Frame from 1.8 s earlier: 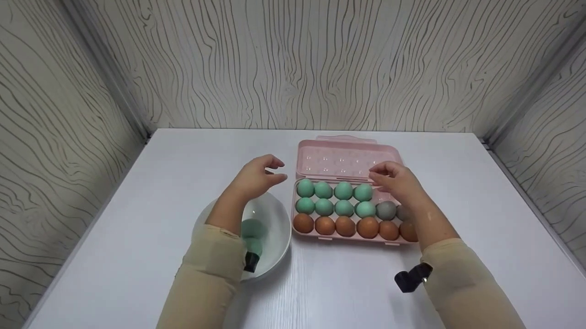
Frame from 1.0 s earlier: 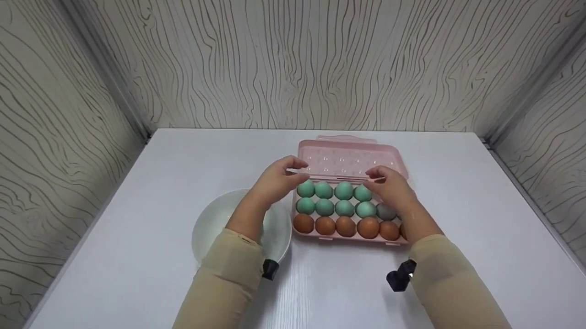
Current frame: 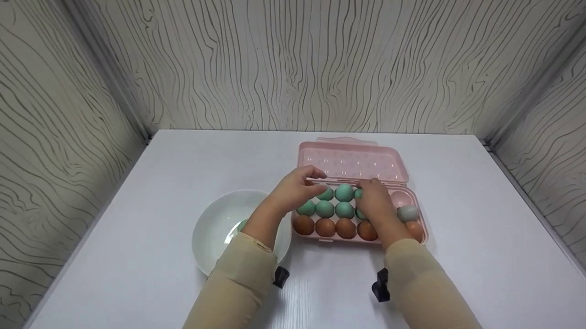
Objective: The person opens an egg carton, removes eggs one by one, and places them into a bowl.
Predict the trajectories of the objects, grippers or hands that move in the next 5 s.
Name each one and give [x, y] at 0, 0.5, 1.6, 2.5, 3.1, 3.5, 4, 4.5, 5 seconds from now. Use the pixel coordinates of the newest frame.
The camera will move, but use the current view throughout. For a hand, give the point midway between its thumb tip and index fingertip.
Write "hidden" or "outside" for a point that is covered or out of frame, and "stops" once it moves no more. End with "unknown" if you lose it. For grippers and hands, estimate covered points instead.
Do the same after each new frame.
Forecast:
mint green egg: [360, 194] [360, 193] [362, 177] [338, 181] [333, 184] [330, 182] [322, 180] [302, 177] [278, 182]
left hand: [334, 190] [337, 192] [336, 193] [339, 192] [344, 193] [343, 191] [334, 189] [313, 186] [289, 193]
right hand: [364, 197] [366, 196] [367, 180] [345, 184] [341, 189] [340, 187] [342, 185] [345, 186] [348, 187]

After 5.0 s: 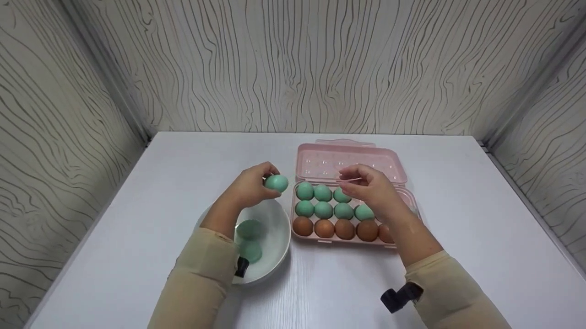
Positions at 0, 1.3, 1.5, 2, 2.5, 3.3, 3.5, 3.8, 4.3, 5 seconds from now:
mint green egg: [277, 184] [268, 227] [266, 232] [261, 236] stops
left hand: [288, 194] [271, 236] [269, 238] [267, 239] [271, 234] [278, 210] [281, 198] [286, 183] [295, 175] [306, 180]
right hand: [346, 188] [348, 186] [349, 186] [348, 187] [349, 187] [353, 186] [354, 184] [358, 182] [363, 181] [347, 193]

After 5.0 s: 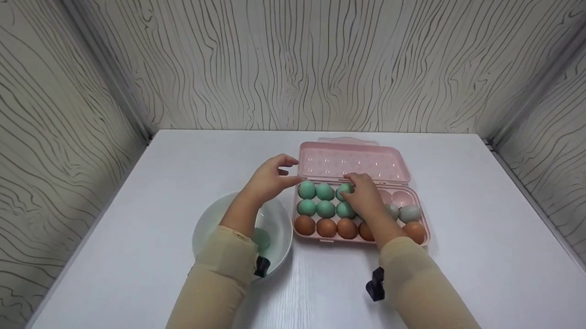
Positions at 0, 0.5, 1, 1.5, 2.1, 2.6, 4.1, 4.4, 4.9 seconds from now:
mint green egg: [343, 192] [343, 191] [343, 191] [344, 191] [343, 174] [327, 175] [297, 190] [279, 199] [267, 213]
left hand: [308, 179] [309, 180] [311, 181] [312, 181] [314, 183] [322, 186] [309, 201] [291, 211] [276, 223]
right hand: [349, 192] [349, 195] [348, 196] [351, 195] [351, 179] [336, 177] [332, 176] [340, 178] [347, 181]

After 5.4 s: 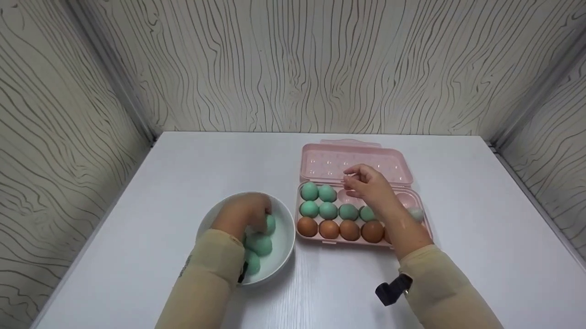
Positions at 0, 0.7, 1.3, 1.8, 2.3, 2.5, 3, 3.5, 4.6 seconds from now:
left hand: [274, 232] [275, 228] [289, 213] [303, 206] [315, 204] [320, 205] [329, 201] [338, 197] [341, 195]
right hand: [351, 184] [356, 185] [386, 188] [423, 198] [431, 215] [431, 219] stops

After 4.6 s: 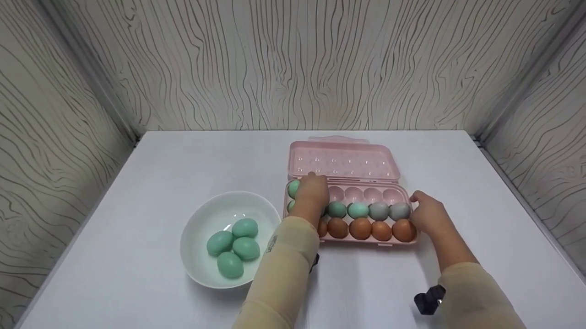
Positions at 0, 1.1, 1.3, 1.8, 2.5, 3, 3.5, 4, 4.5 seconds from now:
mint green egg: hidden hidden hidden [316, 170] [271, 182] [251, 203] [243, 213] [240, 221] [236, 222]
left hand: [329, 193] [329, 196] [334, 195] [324, 176] [282, 187] [261, 207] [253, 217] [251, 229] [250, 220]

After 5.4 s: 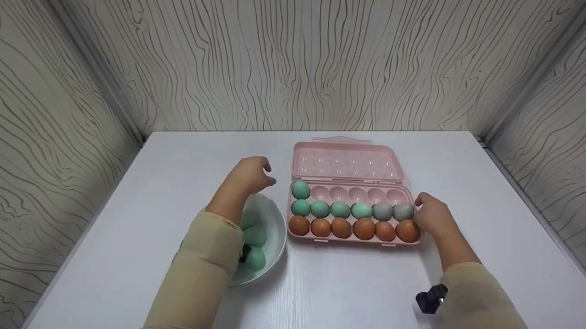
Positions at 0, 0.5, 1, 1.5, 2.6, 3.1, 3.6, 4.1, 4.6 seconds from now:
mint green egg: [300, 190] [300, 190] [300, 190] hidden hidden hidden hidden [269, 187] [262, 209]
left hand: [280, 185] [307, 183] [319, 185] [311, 194] [313, 196] [315, 185] [298, 185] [277, 192] [270, 216]

